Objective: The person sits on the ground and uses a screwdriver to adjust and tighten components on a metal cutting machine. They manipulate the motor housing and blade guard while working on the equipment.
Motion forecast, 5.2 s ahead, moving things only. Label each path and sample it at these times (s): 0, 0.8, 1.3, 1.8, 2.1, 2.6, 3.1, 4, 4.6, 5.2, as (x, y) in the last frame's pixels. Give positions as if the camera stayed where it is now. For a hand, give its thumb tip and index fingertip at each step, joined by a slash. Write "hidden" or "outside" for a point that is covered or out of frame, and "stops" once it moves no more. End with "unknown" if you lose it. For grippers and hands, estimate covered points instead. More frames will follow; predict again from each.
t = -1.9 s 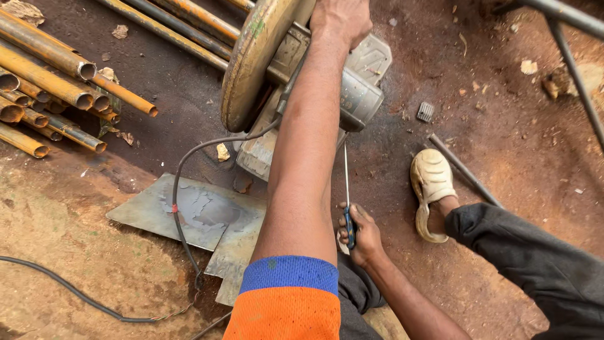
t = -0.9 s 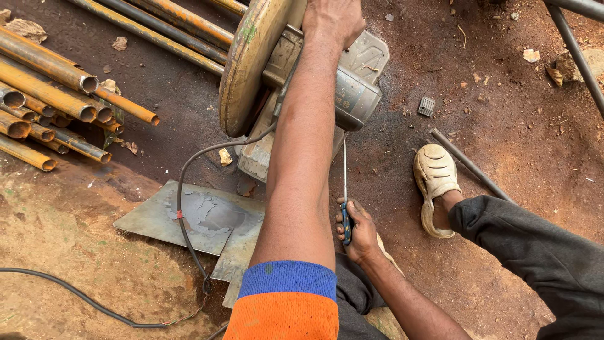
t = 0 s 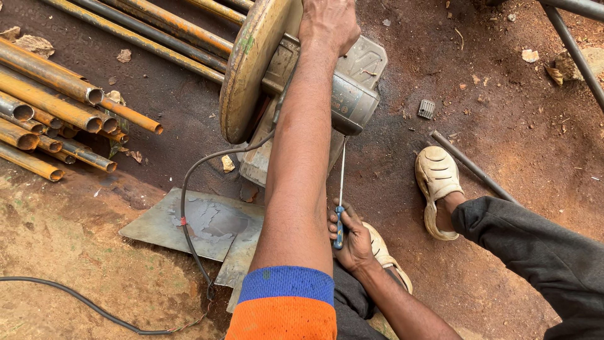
blue-handled screwdriver: (341, 195) (354, 187) (383, 79) (377, 75) (379, 74) (376, 75) (392, 162) (383, 150) (391, 130) (389, 128)
left hand: (335, 16)/(337, 6) (334, 16)/outside (340, 11)/outside (333, 23)/outside (335, 20)/outside (333, 16)/(337, 7) (328, 23)/(328, 28) (331, 9)/(329, 13) (328, 13)/(328, 14) (331, 9)/(334, 2)
right hand: (345, 211)/(336, 201) (352, 203)/(349, 196) (350, 122)/(378, 102) (343, 116)/(370, 96) (344, 118)/(373, 96) (348, 113)/(374, 96) (385, 186)/(381, 185) (374, 164)/(371, 169) (372, 152)/(371, 150) (369, 153)/(370, 148)

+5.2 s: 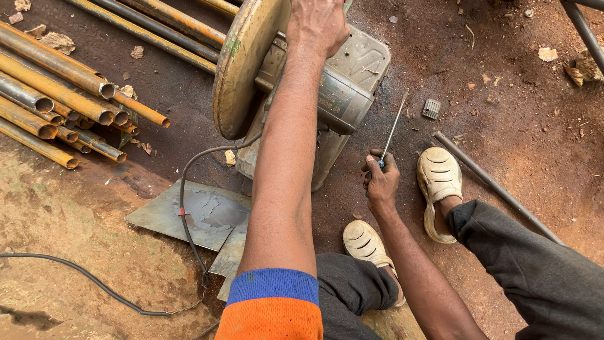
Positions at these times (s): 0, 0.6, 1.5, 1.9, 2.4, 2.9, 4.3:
blue-handled screwdriver: (392, 134) (383, 84) (378, 95) (379, 100) (376, 96) (371, 86) (320, 187)
chop saw with yellow blade guard: (285, 76) (286, 79) (299, 102) (294, 104) (291, 89) (285, 88) (274, 91)
left hand: (328, 11)/(333, 3) (330, 9)/(330, 7) (317, 111)/(294, 56) (306, 126)/(315, 71) (313, 125)/(335, 83) (315, 143)/(336, 72) (295, 116)/(327, 66)
right hand: (369, 159)/(371, 153) (333, 129)/(375, 88) (326, 134)/(372, 98) (329, 138)/(366, 105) (324, 133)/(367, 100) (331, 125)/(363, 98) (319, 200)/(313, 192)

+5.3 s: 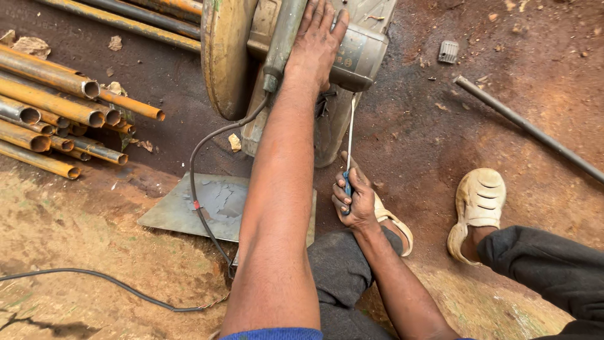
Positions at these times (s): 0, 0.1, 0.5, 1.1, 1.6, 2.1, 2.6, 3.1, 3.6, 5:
right hand: (355, 168)/(344, 153) (351, 171)/(345, 156) (345, 173)/(353, 163) (355, 171)/(337, 165) (355, 171)/(337, 165) (353, 171)/(336, 166) (354, 170)/(336, 165) (353, 170)/(336, 164) (354, 170)/(341, 164) (348, 164)/(337, 156)

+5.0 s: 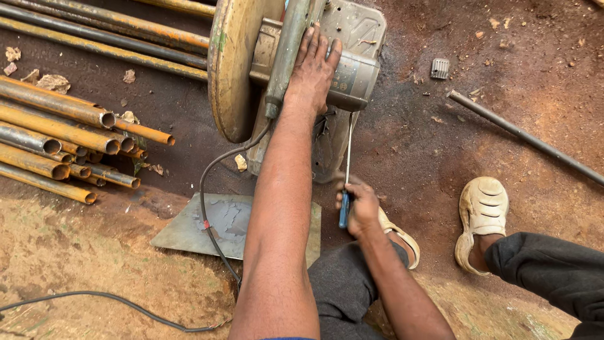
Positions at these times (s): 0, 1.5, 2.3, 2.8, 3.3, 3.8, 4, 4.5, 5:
blue-handled screwdriver: (347, 171) (340, 119) (340, 117) (340, 119) (342, 115) (359, 109) (357, 115) (358, 123) (403, 138)
chop saw with yellow blade guard: (288, 68) (272, 41) (293, 23) (291, 25) (270, 48) (286, 52) (288, 53) (284, 62) (279, 65)
left hand: (315, 106)/(339, 37) (304, 99)/(317, 24) (307, 97)/(318, 24) (305, 98)/(316, 26) (310, 100)/(321, 27) (313, 96)/(326, 24) (312, 97)/(327, 26) (310, 105)/(326, 34) (306, 103)/(327, 32)
right hand: (349, 182)/(338, 174) (331, 106)/(333, 106) (338, 98)/(335, 103) (335, 103)/(333, 105) (338, 107)/(334, 107) (349, 102)/(348, 102) (348, 107)/(346, 106) (338, 127)/(340, 124) (385, 136)/(388, 135)

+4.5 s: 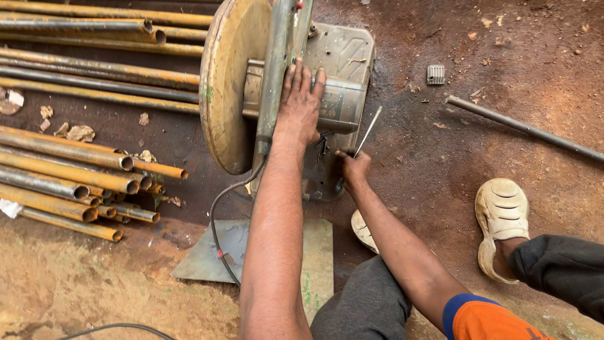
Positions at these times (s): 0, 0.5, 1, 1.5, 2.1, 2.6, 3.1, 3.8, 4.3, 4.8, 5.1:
blue-handled screwdriver: (361, 147) (408, 157) (430, 119) (406, 129) (358, 151) (379, 179) (374, 177) (373, 195) (393, 129) (391, 94) (369, 91)
chop saw with yellow blade guard: (281, 98) (276, 102) (273, 105) (275, 101) (278, 102) (278, 102) (275, 104) (279, 117) (279, 110) (281, 109) (278, 113)
small grey slotted vent cover: hidden hidden hidden hidden (331, 142) (375, 158) (378, 182) stops
left hand: (310, 136)/(319, 68) (306, 135)/(320, 67) (302, 141)/(312, 73) (299, 136)/(314, 73) (305, 138)/(316, 72) (300, 125)/(320, 68) (298, 123)/(320, 72) (300, 131)/(323, 77) (301, 120)/(325, 75) stops
right hand: (340, 153)/(343, 150) (389, 158)/(392, 156) (415, 129)/(417, 125) (384, 129)/(387, 122) (337, 141)/(339, 139) (364, 179)/(364, 174) (368, 195)/(371, 176) (373, 229)/(377, 200) (372, 170)/(373, 162) (369, 144)/(371, 134) (355, 137)/(361, 116)

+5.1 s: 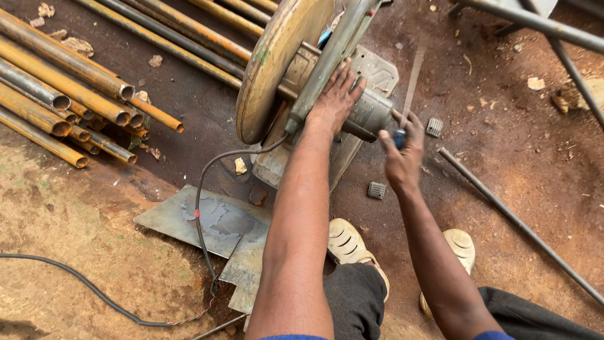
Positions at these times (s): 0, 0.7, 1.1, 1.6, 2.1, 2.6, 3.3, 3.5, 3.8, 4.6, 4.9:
blue-handled screwdriver: (410, 97) (389, 66) (391, 66) (381, 69) (380, 70) (375, 69) (374, 75) (380, 71) (387, 69) (377, 61) (371, 61)
left hand: (330, 107)/(366, 74) (334, 110)/(367, 80) (336, 105)/(364, 73) (329, 125)/(347, 91) (293, 150)/(274, 126) (309, 139)/(274, 109) (317, 120)/(283, 93) (314, 116)/(283, 94) (314, 114)/(282, 89) (312, 105)/(288, 92) (311, 107)/(289, 94)
right hand: (382, 134)/(393, 117) (369, 114)/(376, 95) (370, 112)/(379, 95) (363, 111)/(370, 92) (362, 105)/(374, 88) (359, 107)/(368, 87) (355, 111)/(365, 91) (355, 108)/(366, 88) (357, 107)/(369, 88) (352, 105)/(366, 85) (350, 103)/(365, 84)

